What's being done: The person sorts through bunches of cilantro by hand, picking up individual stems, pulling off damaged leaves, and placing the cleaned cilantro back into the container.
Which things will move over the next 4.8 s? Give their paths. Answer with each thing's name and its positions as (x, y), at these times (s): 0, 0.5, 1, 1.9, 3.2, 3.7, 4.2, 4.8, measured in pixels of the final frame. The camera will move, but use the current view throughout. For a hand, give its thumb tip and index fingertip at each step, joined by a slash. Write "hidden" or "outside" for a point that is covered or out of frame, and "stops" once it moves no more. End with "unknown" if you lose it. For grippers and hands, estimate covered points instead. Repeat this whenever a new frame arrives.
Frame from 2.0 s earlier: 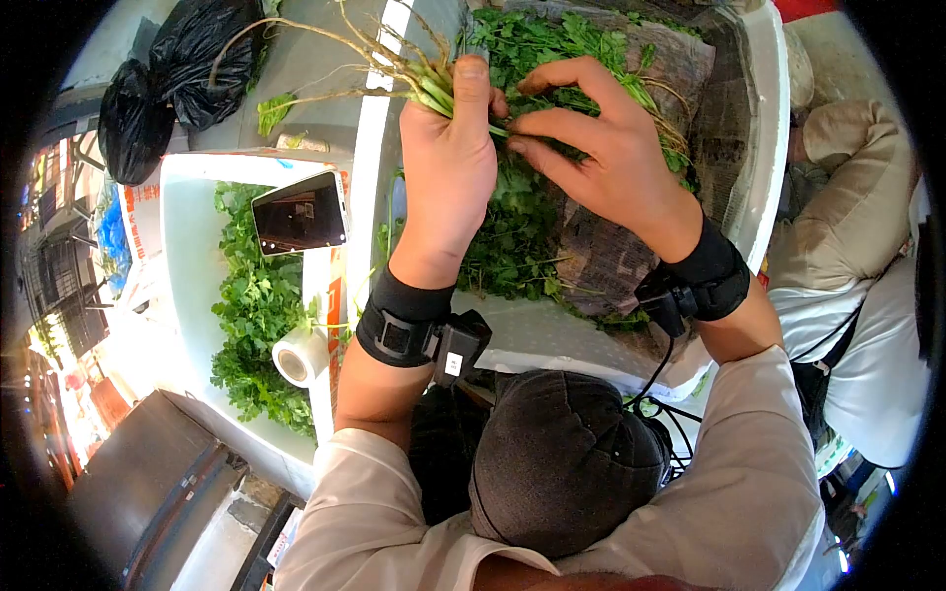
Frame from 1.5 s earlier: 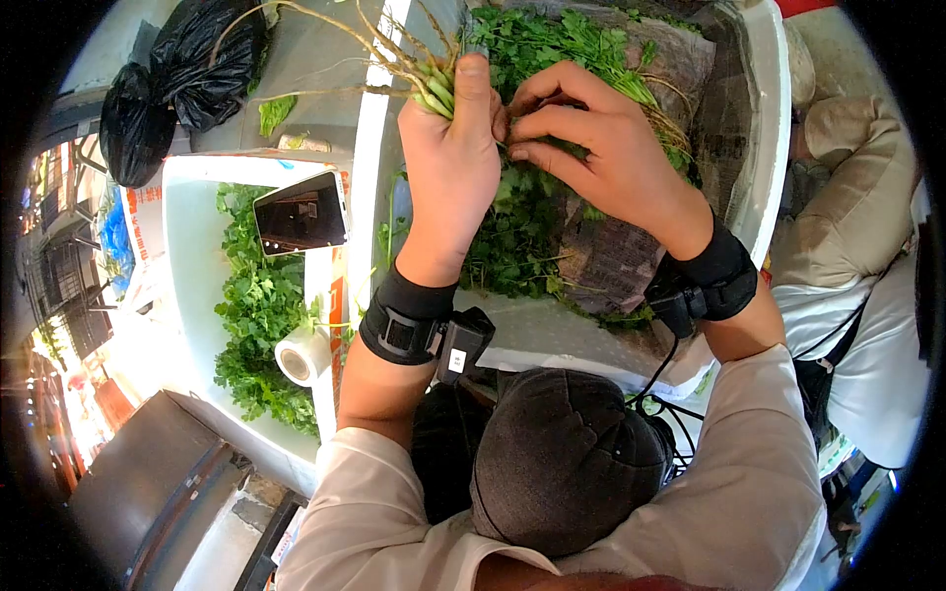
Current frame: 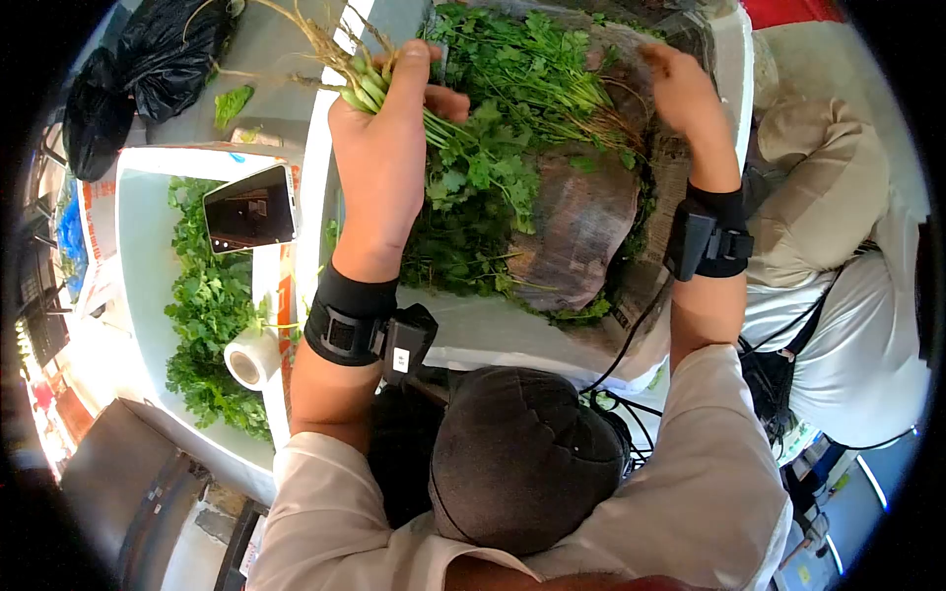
bunch of cilantro with roots: (432, 126) (424, 134) (422, 128) (431, 126) (468, 152) (447, 135) (450, 139) (455, 132)
single cilantro stalk: hidden (562, 82) (567, 46) (588, 39) (557, 148) (526, 127) (529, 119) (521, 118)
left hand: (417, 41)/(439, 56) (448, 46)/(439, 28) (446, 51)/(441, 46) (455, 55)/(456, 49) (530, 112)/(522, 90) (482, 75)/(481, 81) (485, 78)/(480, 78) (482, 67)/(484, 66)
right hand: (648, 53)/(641, 36) (592, 100)/(604, 86) (610, 42)/(621, 36) (630, 12)/outside (541, 79)/(537, 61) (524, 99)/(505, 52) (541, 89)/(529, 75) (529, 96)/(530, 79)

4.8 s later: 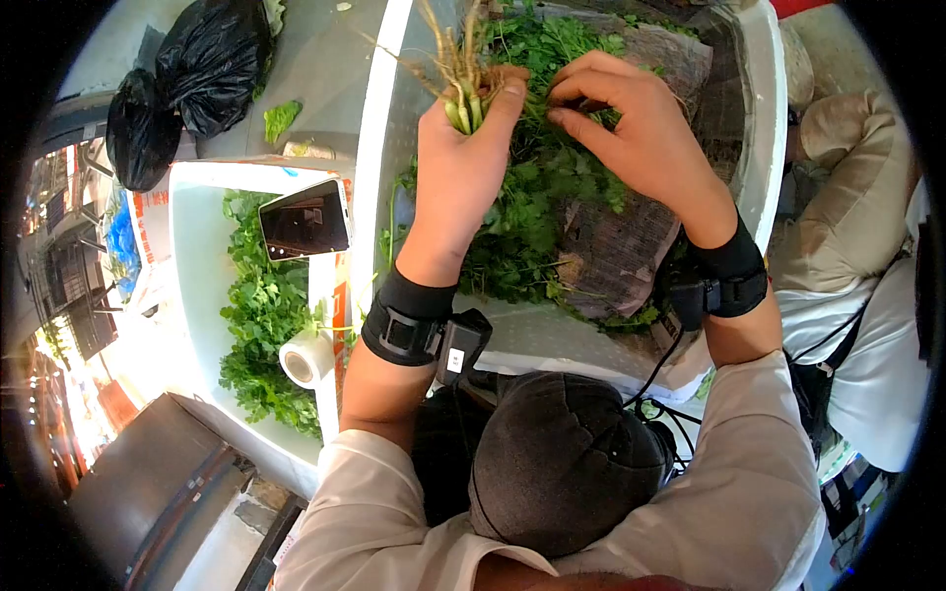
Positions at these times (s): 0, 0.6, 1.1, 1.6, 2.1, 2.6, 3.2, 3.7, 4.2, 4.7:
bunch of cilantro with roots: (495, 148) (500, 154) (536, 168) (498, 145) (496, 142) (501, 144) (508, 151) (494, 135) (494, 132) (500, 143)
single cilantro stalk: (559, 130) (559, 157) hidden hidden hidden hidden hidden hidden hidden hidden
left hand: (515, 84)/(518, 82) (519, 84)/(529, 92) (572, 124)/(579, 135) (497, 76)/(504, 85) (507, 76)/(520, 69) (522, 91)/(521, 80) (522, 95)/(521, 97) (467, 67)/(480, 65) (470, 68)/(487, 71) (525, 90)/(520, 93)
right hand: (563, 110)/(563, 92) (558, 121)/(548, 99) (623, 41)/(625, 33) (551, 151)/(528, 105) (565, 124)/(544, 96) (571, 114)/(566, 91) (571, 128)/(557, 108) (592, 106)/(591, 94) (579, 71)/(574, 23) (565, 107)/(555, 88)

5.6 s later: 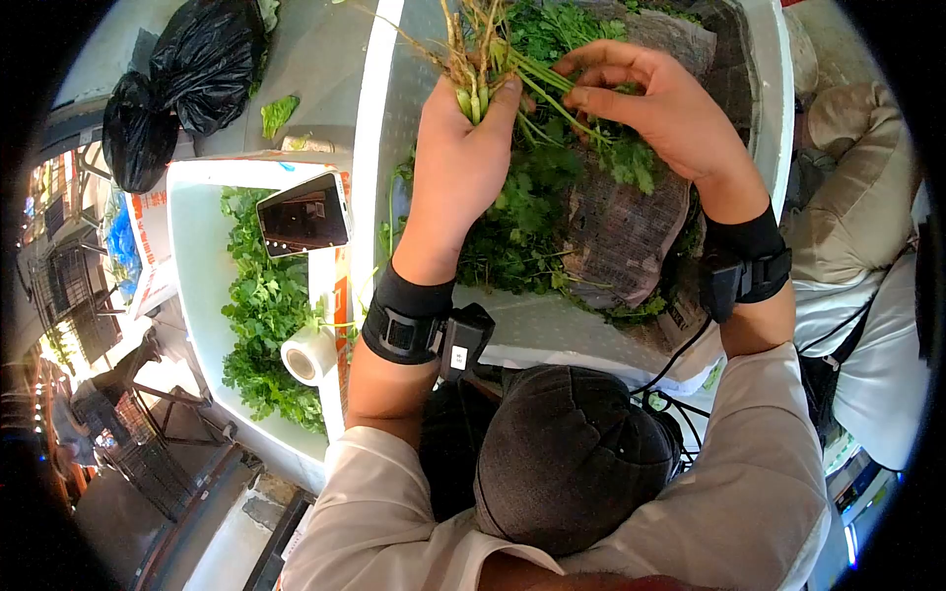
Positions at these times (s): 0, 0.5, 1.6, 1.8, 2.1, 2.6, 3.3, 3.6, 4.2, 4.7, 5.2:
bunch of cilantro with roots: (503, 133) (507, 133) (495, 130) (496, 129) (493, 130) (489, 132) (493, 135) (498, 140) (506, 145) (512, 154) (515, 156)
left hand: (514, 78)/(512, 76) (524, 77)/(535, 92) (512, 73)/(516, 87) (514, 75)/(516, 91) (512, 72)/(514, 89) (503, 76)/(491, 74) (508, 77)/(494, 82) (511, 85)/(495, 87) (519, 86)/(536, 85) (544, 105)/(546, 92) (554, 108)/(552, 94)
right hand: (574, 90)/(555, 60) (567, 105)/(547, 77) (576, 84)/(577, 69) (589, 64)/(584, 61) (585, 66)/(573, 61) (587, 64)/(587, 50) (595, 56)/(587, 51) (603, 59)/(594, 53) (577, 86)/(567, 24) (557, 123)/(538, 64) (557, 96)/(553, 97)

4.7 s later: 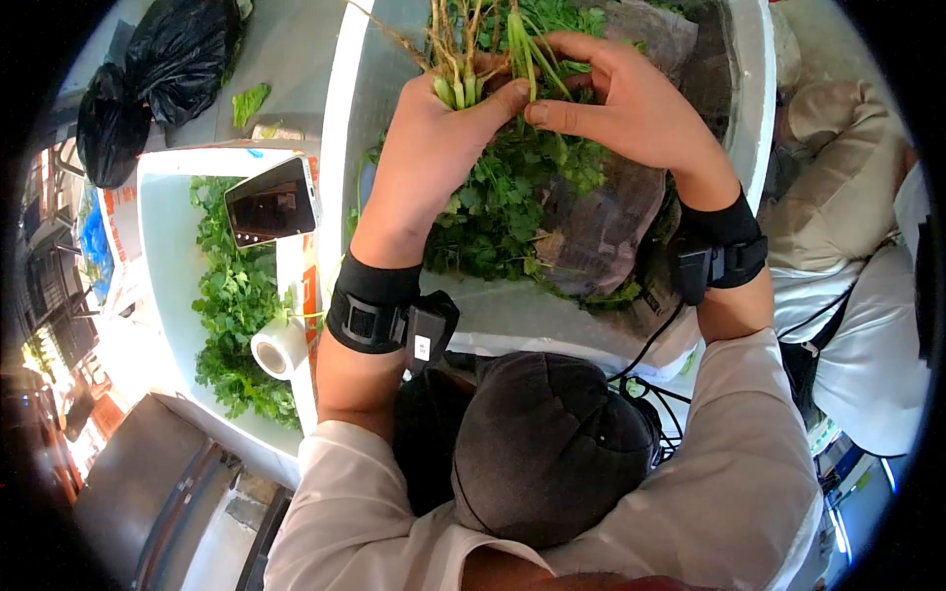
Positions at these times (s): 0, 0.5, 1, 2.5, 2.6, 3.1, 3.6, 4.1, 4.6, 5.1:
bunch of cilantro with roots: (485, 136) (488, 138) (482, 141) (479, 102) (477, 102) (450, 97) (446, 95) (454, 95) (444, 91) (430, 93)
left hand: (519, 86)/(521, 74) (529, 89)/(528, 75) (532, 93)/(535, 76) (463, 46)/(494, 55) (454, 44)/(491, 53) (405, 35)/(444, 42) (403, 30)/(431, 45) (425, 34)/(454, 40) (428, 34)/(450, 46) (395, 31)/(424, 47)
right hand: (532, 104)/(514, 46) (533, 76)/(529, 78) (570, 35)/(534, 36) (525, 128)/(515, 61) (531, 121)/(519, 64) (531, 149)/(509, 87) (519, 122)/(512, 91) (517, 106)/(508, 88) (512, 114)/(519, 89) (512, 127)/(506, 99)

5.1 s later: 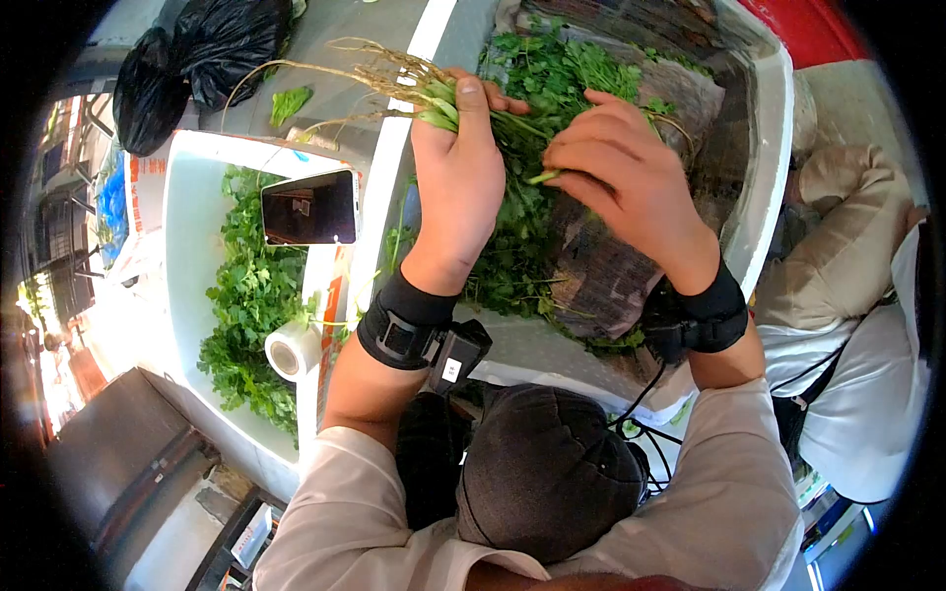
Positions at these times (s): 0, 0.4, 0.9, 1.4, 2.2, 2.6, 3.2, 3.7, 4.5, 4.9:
bunch of cilantro with roots: (491, 136) (480, 140) (532, 151) (560, 182) (546, 181) (521, 178) (509, 174) (512, 155) (530, 154) (531, 158)
single cilantro stalk: hidden hidden hidden hidden hidden (626, 116) (598, 120) (585, 31) (582, 86) (646, 79)
left hand: (469, 73)/(491, 92) (446, 79)/(465, 97) (541, 93)/(549, 99) (595, 157)/(601, 139) (587, 140)/(567, 156) (572, 125)/(554, 154) (554, 107)/(543, 131) (546, 98)/(533, 129) (565, 121)/(553, 98) (565, 130)/(554, 117)
right hand: (558, 179)/(559, 154) (733, 74)/(723, 69) (626, 93)/(632, 46) (583, 143)/(582, 101) (661, 76)/(658, 55) (667, 146)/(652, 124) (615, 140)/(625, 125) (658, 50)/(662, 35) (690, 84)/(678, 55) (763, 74)/(749, 49)

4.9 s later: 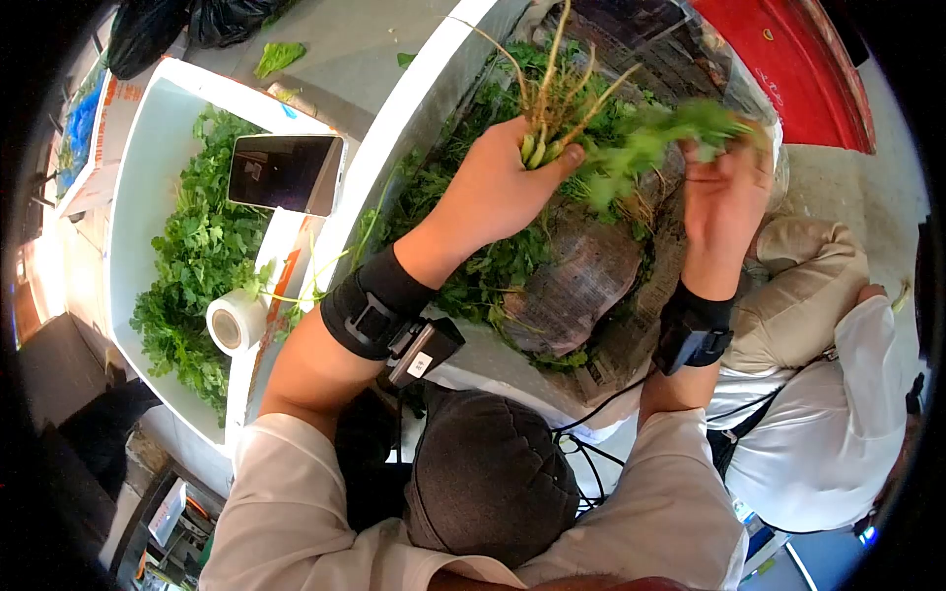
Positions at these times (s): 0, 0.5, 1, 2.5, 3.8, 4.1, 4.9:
bunch of cilantro with roots: (529, 170) (499, 152) (537, 183) (519, 166) (525, 167) stops
single cilantro stalk: (680, 133) (671, 119) (601, 184) (624, 171) (654, 195) (667, 207) hidden
left hand: (572, 152)/(561, 136) (538, 100)/(529, 83) (584, 169)/(570, 144) (565, 132)/(558, 125) (558, 108)/(568, 107) (559, 114)/(572, 106) (570, 122)/(569, 118)
right hand: (766, 149)/(760, 126) (720, 121)/(714, 107) (601, 141)/(609, 107) (586, 147)/(587, 131) (621, 135)/(615, 111) (570, 165)/(575, 137) (574, 161)/(578, 139)

